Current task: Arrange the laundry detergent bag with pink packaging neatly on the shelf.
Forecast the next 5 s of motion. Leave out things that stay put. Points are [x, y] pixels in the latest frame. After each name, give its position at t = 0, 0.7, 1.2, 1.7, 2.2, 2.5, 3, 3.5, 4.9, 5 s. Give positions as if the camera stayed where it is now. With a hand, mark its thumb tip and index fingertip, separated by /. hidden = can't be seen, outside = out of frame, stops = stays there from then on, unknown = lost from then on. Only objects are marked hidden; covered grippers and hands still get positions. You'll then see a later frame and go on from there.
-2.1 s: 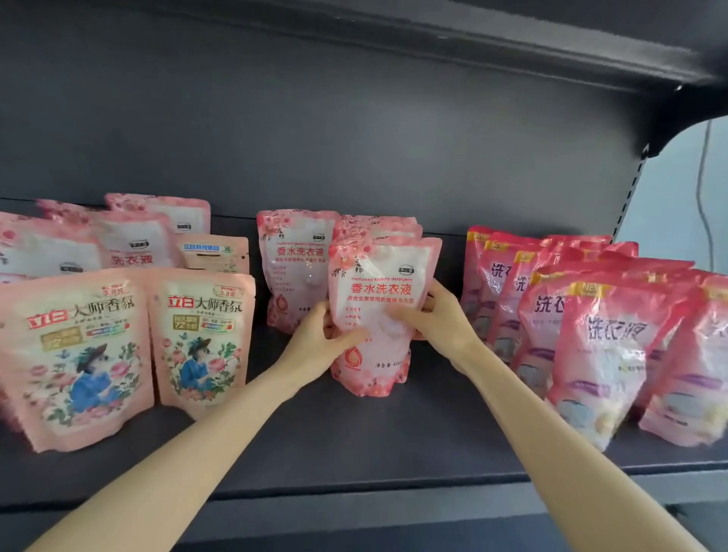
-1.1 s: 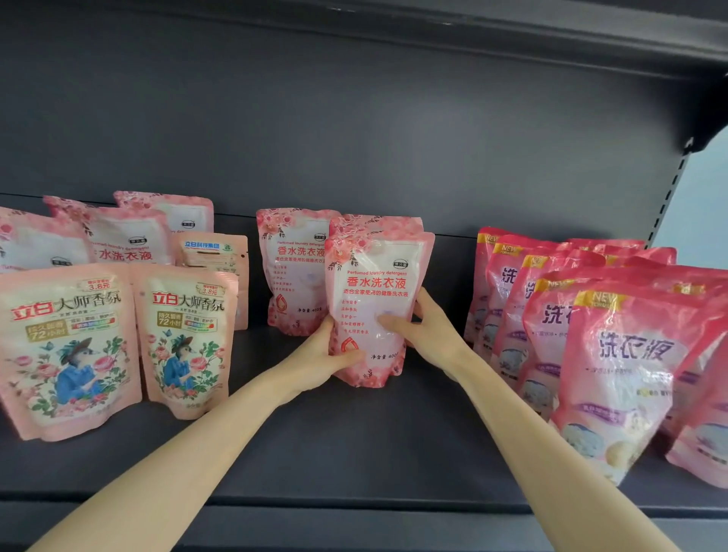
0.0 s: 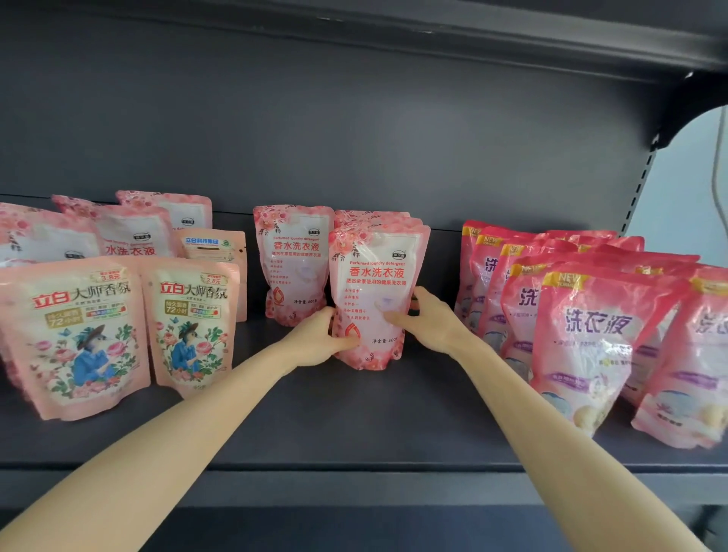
peach illustrated detergent pouch: [80, 338] [80, 338] [88, 339] [19, 318] outside outside outside outside outside outside
peach illustrated detergent pouch: [191, 328] [191, 328] [194, 331] [128, 313] outside outside [43, 234] [85, 259] outside outside
left hand: [363, 337]/[352, 311] [249, 271]/[255, 245] [72, 301]/[82, 254] outside outside outside outside [4, 218]/outside outside outside
right hand: [384, 309]/[397, 291] [313, 277]/[325, 248] [159, 297]/[200, 249] [104, 272]/[107, 275] outside outside [4, 199]/[35, 191] [64, 230]/[87, 217] outside outside

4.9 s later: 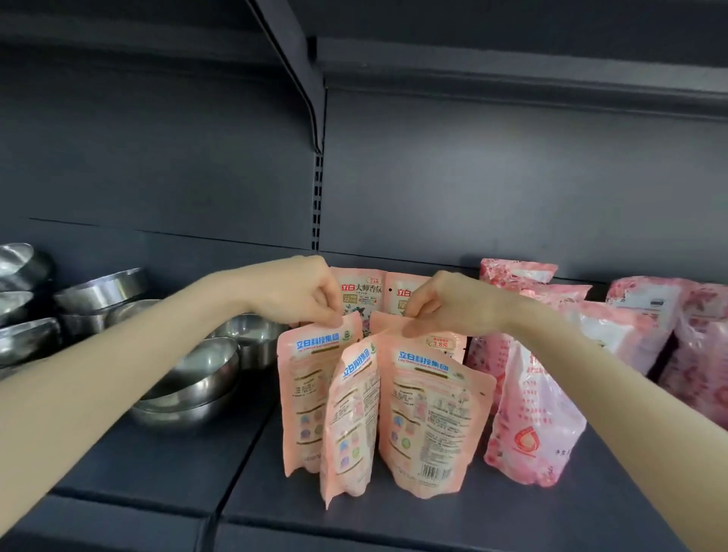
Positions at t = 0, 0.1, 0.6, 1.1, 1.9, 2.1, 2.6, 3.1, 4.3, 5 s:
peach illustrated detergent pouch: [309, 393] [309, 393] [337, 343] [343, 345] [337, 317] [344, 316] [346, 316] [344, 317] [357, 330] [357, 330]
peach illustrated detergent pouch: [427, 341] [426, 341] [409, 324] [408, 321] [408, 321] [410, 321] [405, 319] [402, 318] [447, 375] [447, 375]
peach illustrated detergent pouch: [351, 421] [351, 421] [351, 421] [351, 421] [351, 421] [351, 421] [351, 421] [351, 421] [347, 398] [344, 378]
peach illustrated detergent pouch: [432, 418] [432, 418] [432, 418] [432, 418] [432, 418] [432, 418] [432, 418] [432, 418] [422, 400] [413, 381]
left hand: [348, 322]/[342, 328] [341, 315]/[341, 320] [349, 284]/[356, 289] [345, 289]/[344, 298] [345, 292]/[339, 284] [350, 292]/[346, 285] [350, 294]/[346, 288] [357, 285]/[356, 276] [384, 472]/[334, 382] [367, 440]/[314, 358]
right hand: [398, 331]/[405, 334] [405, 325]/[403, 330] [411, 292]/[404, 279] [428, 300]/[401, 297] [424, 293]/[411, 279] [428, 291]/[417, 283] [419, 295]/[410, 286] [421, 288]/[414, 270] [415, 451]/[431, 406] [395, 425]/[428, 384]

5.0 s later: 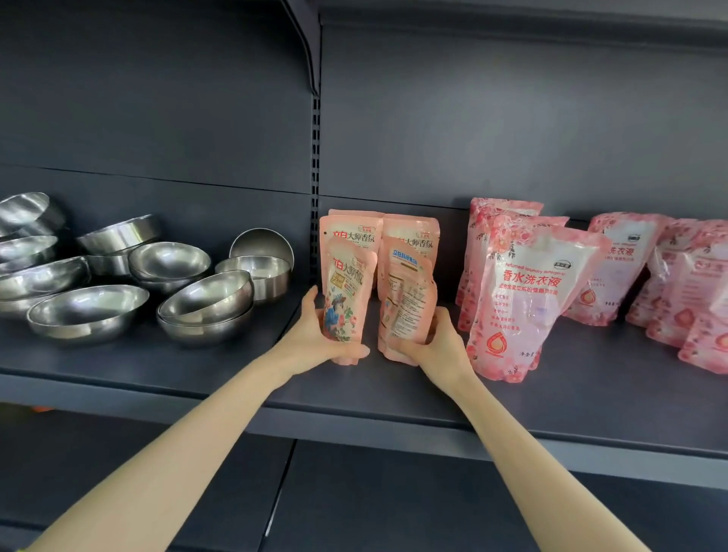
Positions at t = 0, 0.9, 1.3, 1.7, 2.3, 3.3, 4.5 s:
peach illustrated detergent pouch: [346, 299] [344, 297] [344, 297] [344, 297] [342, 288] [347, 268] [345, 268]
peach illustrated detergent pouch: [406, 302] [393, 310] [399, 317] [418, 322] [410, 296] [410, 272] [410, 272]
left hand: [366, 348]/[320, 286] [395, 366]/[372, 327] [417, 365]/[399, 332] [397, 363]/[386, 340] [362, 330]/[328, 290] [355, 304]/[329, 275] [376, 273]/[371, 250]
right hand: [390, 337]/[419, 306] [399, 331]/[399, 322] [420, 335]/[409, 344] [415, 350]/[426, 328] [401, 325]/[422, 302] [400, 302]/[426, 285] [436, 272]/[442, 248]

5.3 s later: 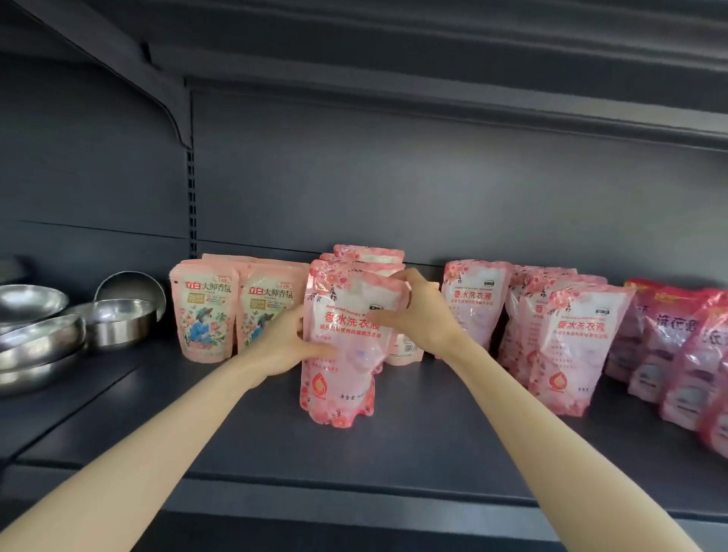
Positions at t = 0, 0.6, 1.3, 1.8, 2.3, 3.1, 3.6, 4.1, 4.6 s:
pink floral detergent pouch: [350, 345] [445, 356] [596, 368] [585, 367] [583, 366] [604, 358] stops
pink floral detergent pouch: [358, 266] [358, 266] [358, 266] [358, 266] [358, 266] [358, 266] [356, 317] [368, 322] [468, 333]
left hand: [341, 351]/[342, 314] [443, 385]/[443, 348] [625, 405]/[601, 365] [615, 416]/[587, 373] [612, 424]/[580, 409] [442, 352]/[427, 320] [346, 325]/[328, 293] [357, 326]/[350, 306] [459, 335]/[448, 313]
right hand: [365, 315]/[385, 282] [473, 313]/[474, 303] [642, 340]/[637, 326] [630, 350]/[631, 322] [655, 369]/[649, 340] [500, 347]/[490, 329] [374, 324]/[391, 311] [380, 335]/[393, 330] [479, 343]/[493, 339]

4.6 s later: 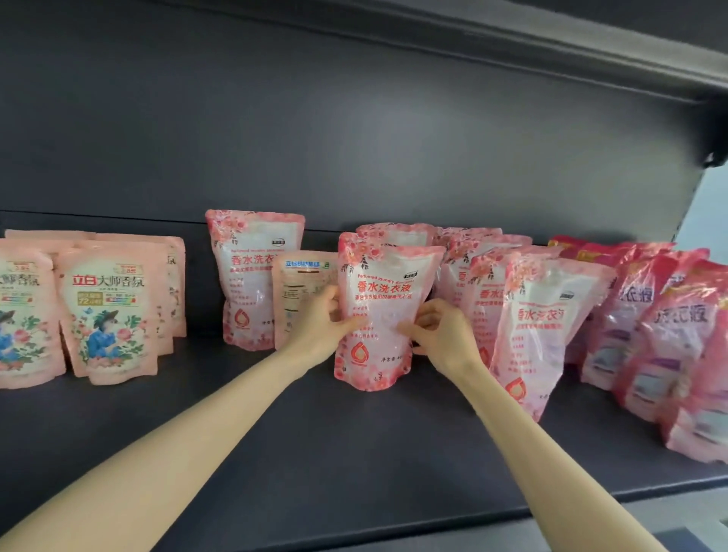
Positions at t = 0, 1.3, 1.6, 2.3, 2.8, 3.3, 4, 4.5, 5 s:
pink floral detergent pouch: [382, 313] [400, 301] [416, 244] stops
pink floral detergent pouch: [250, 277] [250, 277] [250, 277] [248, 279] [218, 254] [199, 183] [360, 312] [420, 360] [421, 341]
left hand: [369, 317]/[358, 291] [364, 348]/[353, 326] [307, 341]/[304, 317] [227, 235]/[223, 205] [204, 192]/[200, 177] [203, 199]/[193, 164] [352, 318]/[337, 282] [428, 378]/[405, 329] [414, 402]/[386, 360]
right hand: [395, 324]/[411, 318] [412, 349]/[419, 322] [369, 343]/[369, 323] [265, 227]/[279, 196] [241, 206]/[245, 206] [215, 109]/[218, 116] [379, 307]/[387, 274] [435, 342]/[447, 309] [436, 370]/[449, 337]

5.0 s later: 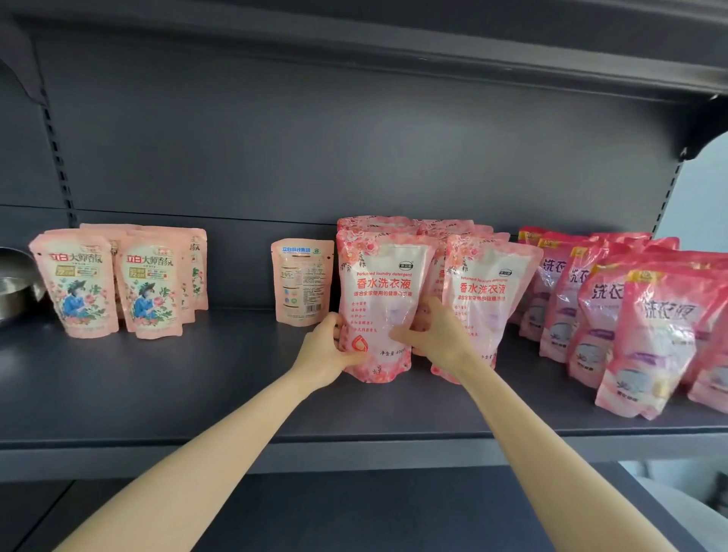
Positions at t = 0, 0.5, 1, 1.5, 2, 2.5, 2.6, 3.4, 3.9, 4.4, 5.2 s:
peach illustrated detergent pouch: [301, 281] [301, 281] [301, 281] [301, 281] [301, 281] [303, 282] [306, 283] [298, 287] [273, 283] [269, 275] [262, 274]
left hand: [371, 354]/[354, 323] [373, 350]/[356, 317] [370, 351]/[356, 317] [366, 353]/[354, 331] [290, 341]/[286, 323] [258, 310]/[256, 293] [268, 308]/[264, 285] [266, 312]/[263, 278] [248, 304]/[244, 291] [243, 293]/[238, 280] [235, 293]/[228, 279]
right hand: [390, 329]/[407, 306] [389, 327]/[408, 307] [387, 329]/[408, 312] [396, 337]/[411, 325] [349, 329]/[355, 315] [289, 301]/[302, 285] [293, 297]/[313, 279] [281, 299]/[287, 288] [257, 301]/[273, 285] [256, 295]/[274, 279] [263, 294]/[282, 278]

